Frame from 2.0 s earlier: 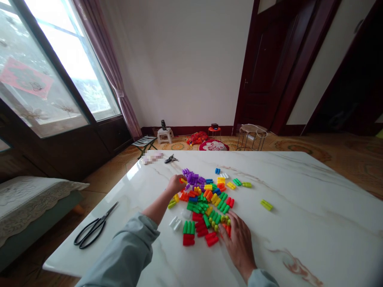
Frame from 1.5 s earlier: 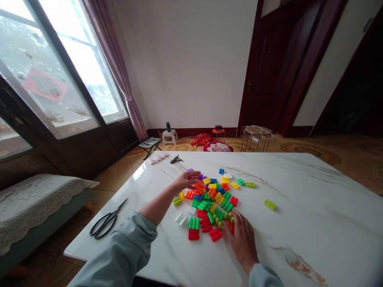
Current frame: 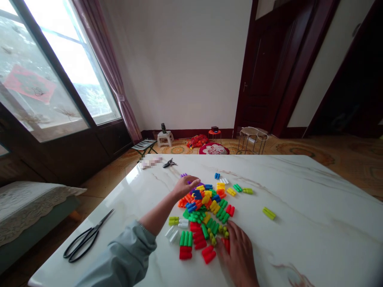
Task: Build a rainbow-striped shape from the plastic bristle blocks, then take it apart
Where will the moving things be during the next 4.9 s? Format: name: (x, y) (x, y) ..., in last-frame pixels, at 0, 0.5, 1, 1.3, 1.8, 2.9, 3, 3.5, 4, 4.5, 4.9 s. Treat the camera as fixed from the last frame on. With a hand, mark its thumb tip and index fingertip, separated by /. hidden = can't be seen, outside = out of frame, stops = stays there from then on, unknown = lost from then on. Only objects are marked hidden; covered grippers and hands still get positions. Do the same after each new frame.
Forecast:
orange block: (226, 245) (226, 245) (225, 244) (226, 250) (226, 258) (224, 258) (224, 258) (224, 258) (224, 258) (225, 272) (226, 281)
left hand: (199, 181)/(200, 182) (190, 189)/(195, 181) (196, 187)/(199, 181) (200, 215)/(195, 190) (196, 253)/(181, 221) (196, 249)/(184, 220) (196, 249)/(184, 220) (199, 250)/(184, 220) (200, 247)/(181, 218) stops
right hand: (219, 237)/(225, 225) (217, 238)/(222, 224) (217, 237)/(222, 224) (217, 237)/(222, 224) (217, 237)/(223, 223) (231, 192)/(228, 189) (229, 196)/(226, 192) (215, 172)/(214, 175) (192, 201)/(194, 187) (183, 204)/(183, 196) (218, 245)/(223, 220)

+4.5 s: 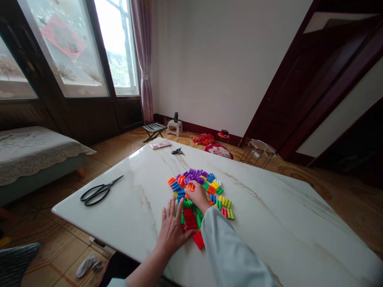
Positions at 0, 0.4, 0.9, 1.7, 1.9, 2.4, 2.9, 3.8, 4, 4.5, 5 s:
lime green block: (230, 214) (230, 214) (230, 214) (230, 214) (230, 214) (222, 217) hidden hidden hidden (217, 214) (217, 214)
orange block: (219, 248) (216, 255) (214, 244) (210, 232) (210, 232) (210, 232) (207, 229) (211, 233) stops
left hand: (192, 228)/(183, 199) (194, 228)/(183, 200) (197, 236)/(190, 204) (195, 232)/(190, 205) stops
right hand: (187, 189)/(188, 183) (211, 230)/(220, 212) (206, 214)/(212, 202) (222, 180)/(222, 179) (214, 176)/(214, 176) (217, 217)/(224, 206) (210, 221)/(211, 211) (212, 221)/(210, 211) (212, 222)/(210, 213) (232, 187)/(231, 185) (226, 186)/(227, 183)

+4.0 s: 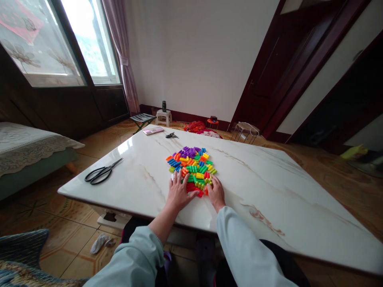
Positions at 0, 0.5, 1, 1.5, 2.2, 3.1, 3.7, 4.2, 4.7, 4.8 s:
lime green block: hidden (224, 154) (218, 157) (218, 157) (218, 157) (215, 157) (220, 167) stops
right hand: (209, 184)/(207, 179) (223, 156)/(223, 156) (219, 158)/(219, 157) (216, 171)/(215, 166) (220, 166)/(218, 166) (217, 158)/(218, 157) (221, 166)/(220, 166) (218, 170)/(220, 165) stops

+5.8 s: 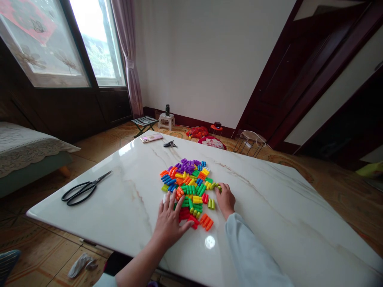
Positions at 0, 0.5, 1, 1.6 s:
lime green block: (211, 204) (212, 201) (221, 198) (217, 195)
right hand: (217, 188)/(218, 184) (208, 203)/(212, 199) (217, 199)/(218, 197) (216, 204)/(213, 198)

